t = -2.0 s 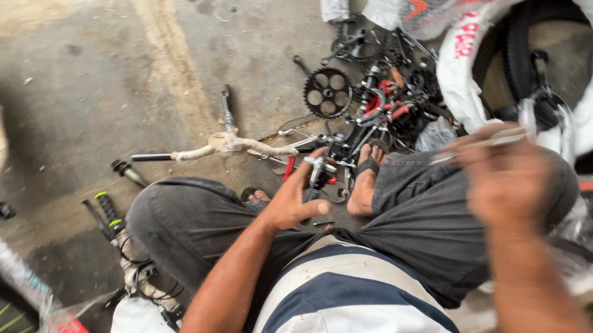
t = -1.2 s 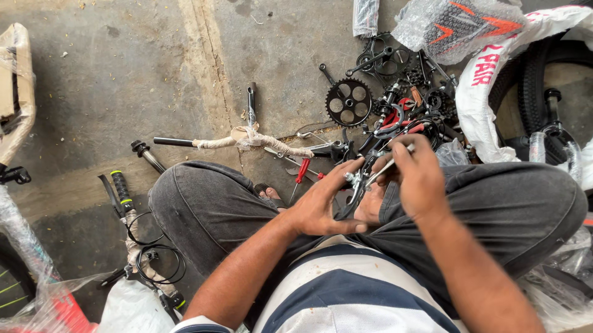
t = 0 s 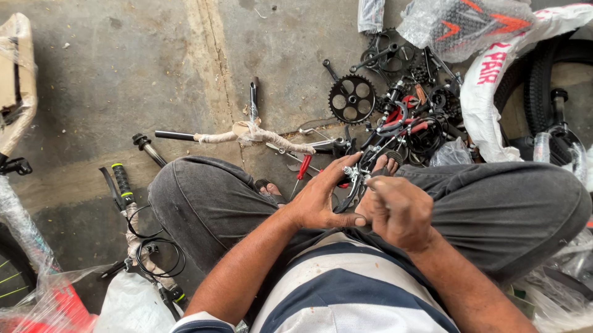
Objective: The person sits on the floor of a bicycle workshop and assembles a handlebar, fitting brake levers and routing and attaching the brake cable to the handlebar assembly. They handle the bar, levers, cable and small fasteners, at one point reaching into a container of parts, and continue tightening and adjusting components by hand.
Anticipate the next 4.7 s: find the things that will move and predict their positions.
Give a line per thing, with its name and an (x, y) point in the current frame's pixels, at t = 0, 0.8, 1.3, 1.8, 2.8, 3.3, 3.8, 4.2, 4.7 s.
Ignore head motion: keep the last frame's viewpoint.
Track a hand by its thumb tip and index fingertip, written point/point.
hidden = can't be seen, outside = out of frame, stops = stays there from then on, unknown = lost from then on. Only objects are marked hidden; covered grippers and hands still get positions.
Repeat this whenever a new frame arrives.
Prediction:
small silver wrench: (374, 188) (383, 190) (394, 159) (389, 170) (385, 166) (388, 186) (391, 168) (389, 184) (390, 171)
left hand: (360, 225)/(356, 152) (360, 219)/(354, 150) (357, 217)/(356, 151) (360, 217)/(354, 149) (354, 224)/(359, 159) (355, 218)/(356, 152) (356, 223)/(361, 158) (357, 219)/(356, 150) (351, 216)/(355, 153)
right hand: (372, 192)/(380, 182) (379, 191)/(386, 180) (420, 138)/(412, 138) (402, 159)/(398, 151) (398, 142)/(389, 146) (389, 179)/(395, 172) (415, 144)/(406, 146) (391, 175)/(392, 169) (400, 160)/(397, 159)

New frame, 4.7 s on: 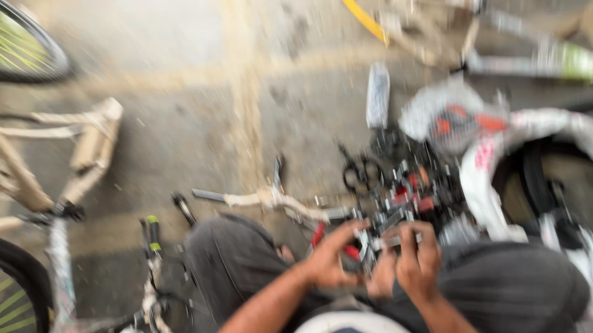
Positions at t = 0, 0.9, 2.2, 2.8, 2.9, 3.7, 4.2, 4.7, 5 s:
small silver wrench: (396, 240) (391, 211) (376, 238) (364, 241) (360, 243) (357, 260) (351, 245) (349, 241) (355, 236)
black caliper brake with silver bolt: (364, 246) (351, 217) (346, 231) (345, 237) (344, 237) (348, 252) (346, 244) (347, 244) (352, 243)
left hand: (362, 283)/(365, 223) (351, 251)/(350, 196) (355, 248)/(349, 218) (357, 257)/(350, 222) (355, 258)/(348, 220) (358, 278)/(354, 243) (352, 266)/(359, 231) (354, 261)/(356, 219) (357, 262)/(355, 213)
right hand: (404, 231)/(402, 230) (382, 208)/(367, 208) (387, 239)/(377, 234) (374, 245)/(367, 239) (369, 247)/(361, 246) (365, 264)/(362, 252) (360, 254)/(360, 242) (359, 259)/(351, 231) (355, 261)/(353, 234)

